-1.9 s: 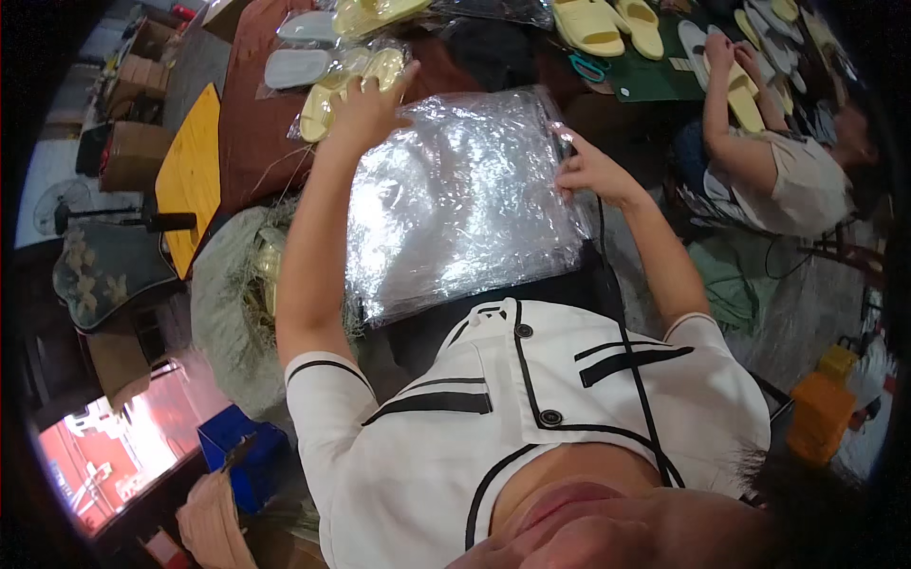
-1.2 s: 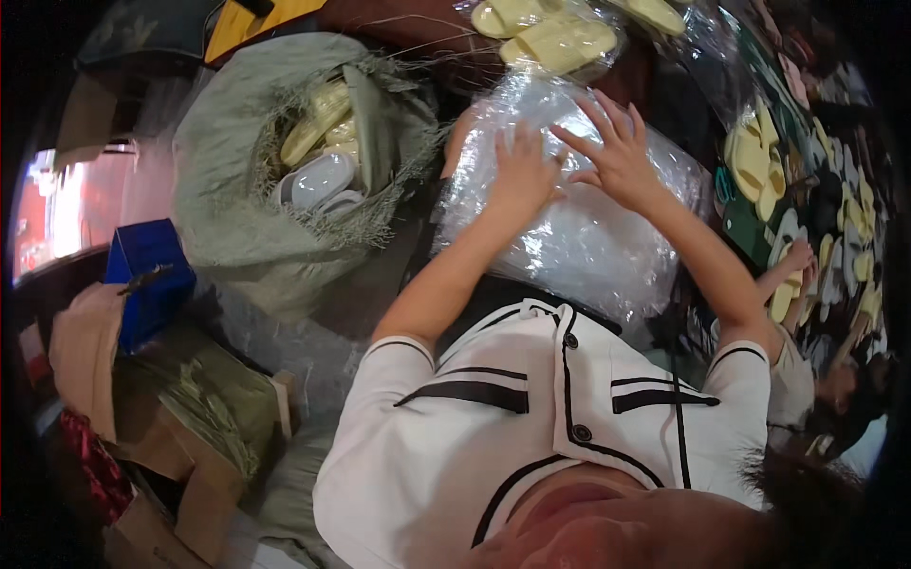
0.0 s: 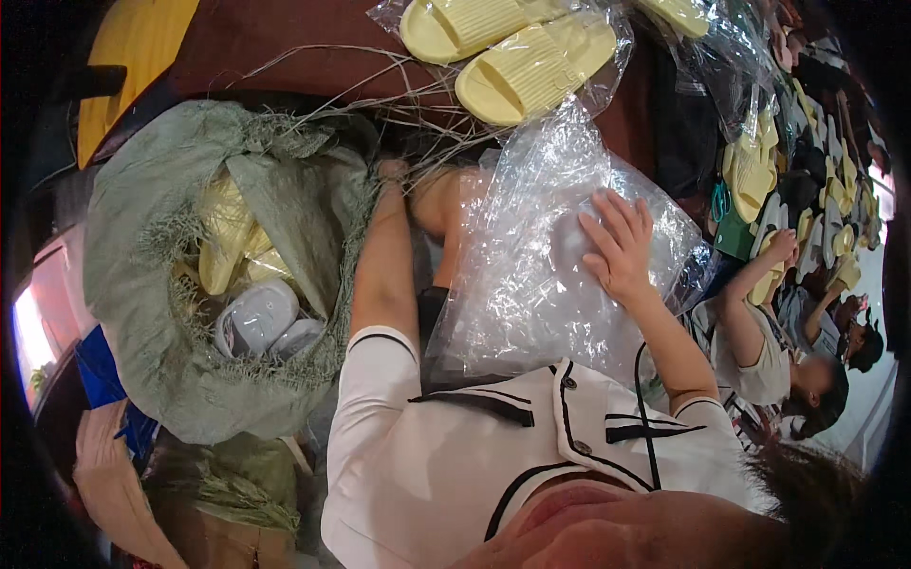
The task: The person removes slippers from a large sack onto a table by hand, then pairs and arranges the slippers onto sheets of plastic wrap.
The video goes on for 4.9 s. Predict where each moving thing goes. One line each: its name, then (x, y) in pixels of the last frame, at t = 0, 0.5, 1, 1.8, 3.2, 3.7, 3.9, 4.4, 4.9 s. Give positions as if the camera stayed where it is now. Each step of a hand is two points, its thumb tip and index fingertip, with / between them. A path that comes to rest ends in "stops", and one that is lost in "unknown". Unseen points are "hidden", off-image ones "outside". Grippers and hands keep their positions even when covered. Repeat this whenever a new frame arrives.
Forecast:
left hand: (402, 162)/(392, 156) (392, 152)/(387, 144) (364, 316)/(353, 271) unknown
right hand: (582, 256)/(584, 216) (574, 258)/(580, 219) (572, 235)/(577, 208) (561, 229)/(566, 205) outside unknown

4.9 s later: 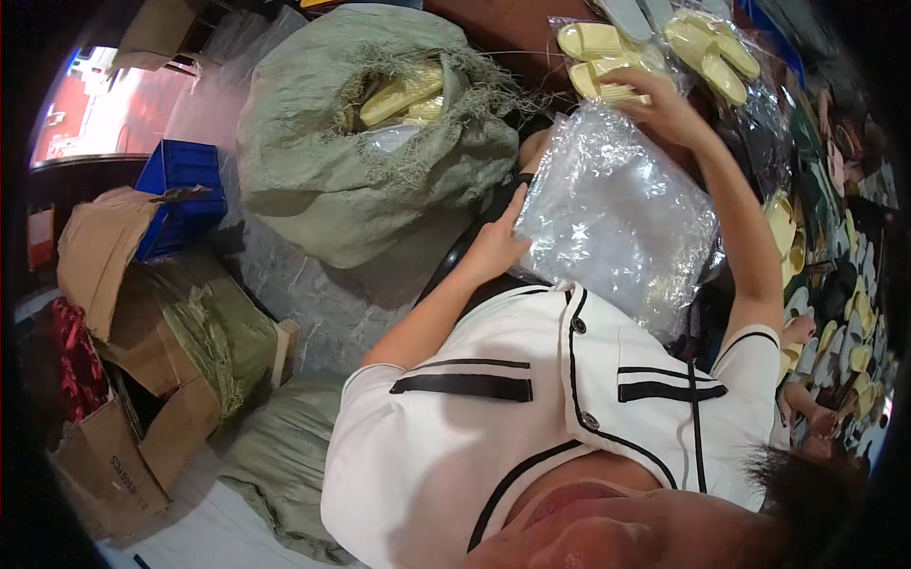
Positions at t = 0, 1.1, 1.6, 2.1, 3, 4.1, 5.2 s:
bagged grey slippers: (390, 138) (386, 135) (669, 6) (718, 34) (744, 49) hidden hidden
bagged yellow slippers: (403, 95) (403, 95) (403, 95) (420, 110) outside (667, 17) hidden
bagged yellow slippers: hidden hidden hidden hidden (422, 113) (400, 119) outside
bagged grey slippers: hidden hidden hidden hidden hidden (375, 160) outside
left hand: (527, 239)/(521, 183) (417, 236)/(413, 205) (417, 164)/(403, 133) (411, 112)/(397, 102) (363, 119)/(337, 96) (401, 180)/(387, 152) outside
right hand: (619, 106)/(604, 79) (408, 120)/(410, 108) (711, 12)/(708, 12) (698, 62)/(709, 56) (558, 9)/outside (440, 146)/(408, 118) outside

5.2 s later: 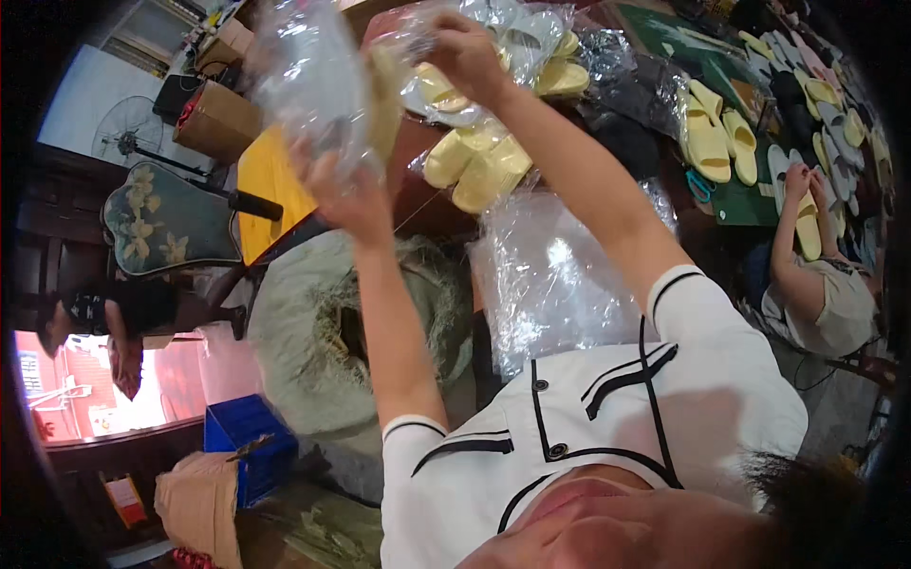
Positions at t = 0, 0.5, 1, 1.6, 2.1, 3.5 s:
bagged grey slippers: (313, 85) (446, 108) (416, 138) stops
bagged yellow slippers: hidden (367, 337) (368, 367) (393, 339) (339, 383) (464, 52)
bagged grey slippers: hidden hidden hidden hidden (356, 338) (595, 104)
left hand: (353, 150)/(336, 152) (447, 180)/(439, 146) (410, 381)/(384, 377) (421, 357)/(416, 363) (353, 413)/(352, 412) (425, 169)/(420, 149)
right hand: (427, 38)/(417, 33) (548, 75)/(545, 62) (369, 349)/(352, 342) (404, 288)/(384, 281) (379, 328)/(375, 325) (571, 91)/(560, 70)

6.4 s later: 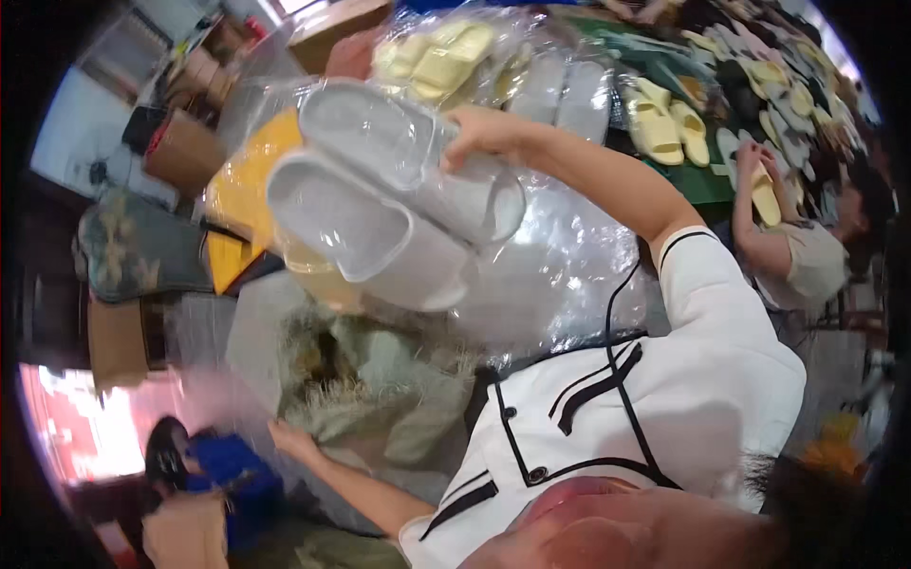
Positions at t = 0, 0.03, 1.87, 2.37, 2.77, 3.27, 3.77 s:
green woven sack: (349, 377) (347, 369) (329, 396) (329, 393) (320, 381) stops
bagged grey slippers: (387, 196) (390, 167) (403, 136) stops
left hand: (277, 427)/(271, 425) (279, 427)/(273, 424) (287, 492)/(280, 467) (275, 480)/(272, 456) (296, 448)/(286, 427) (295, 440)/(289, 422) (305, 433)/(297, 417)
right hand: (444, 171)/(423, 153) (455, 147)/(435, 127) (310, 309)/(310, 302) (313, 335)/(315, 328) (305, 340)/(305, 336) (365, 406)/(360, 403) (353, 379)/(348, 380)

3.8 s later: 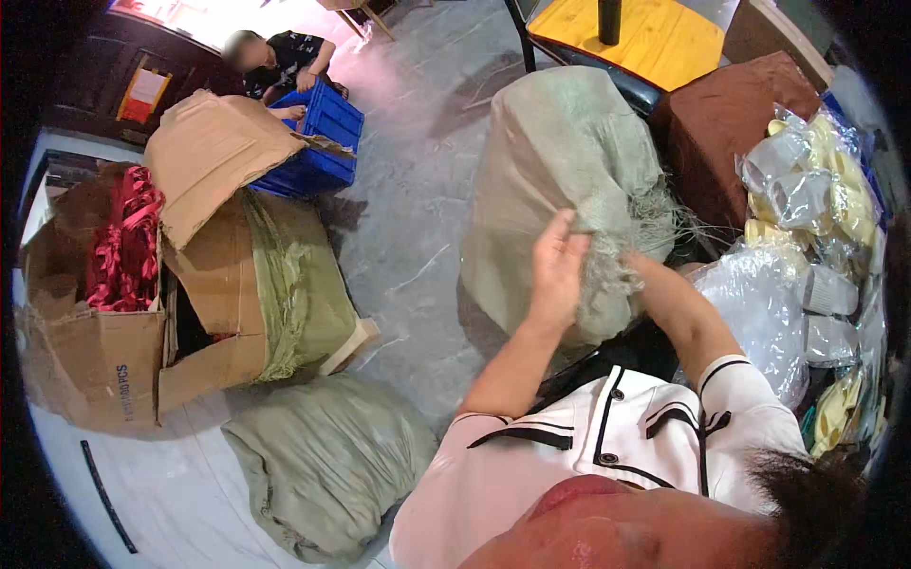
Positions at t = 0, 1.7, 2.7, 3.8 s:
green woven sack: (569, 199) (682, 221) (589, 202) (555, 236)
bagged yellow slippers: hidden (840, 241) (775, 307) (781, 311)
left hand: (582, 230)/(586, 210) (617, 214)/(631, 163) (524, 243)/(529, 200) (518, 293)/(473, 226)
right hand: (587, 230)/(577, 223) (859, 310)/(864, 299) (764, 332)/(771, 292) (634, 203)/(630, 198)

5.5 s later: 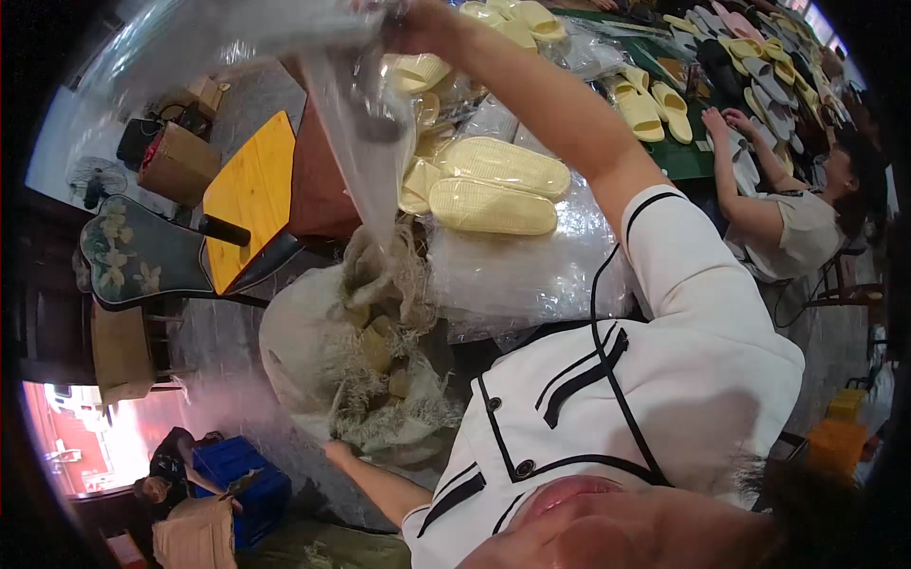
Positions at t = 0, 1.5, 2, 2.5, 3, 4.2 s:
green woven sack: (356, 363) (365, 321) stops
bagged yellow slippers: (498, 185) (477, 224) (487, 173) (536, 85) (605, 80) (479, 164)
bagged grey slippers: (335, 64) (407, 113) stops
left hand: (342, 484)/(339, 486) (433, 228)/(405, 205) (442, 282)/(417, 266) (455, 288)/(453, 283) (453, 305)/(452, 301) (437, 172)/(429, 177)
right hand: (317, 38)/(293, 52) (533, 192)/(535, 180) (552, 150)/(546, 137) (617, 82)/(601, 47) (619, 72)/(636, 34) (531, 153)/(514, 109)

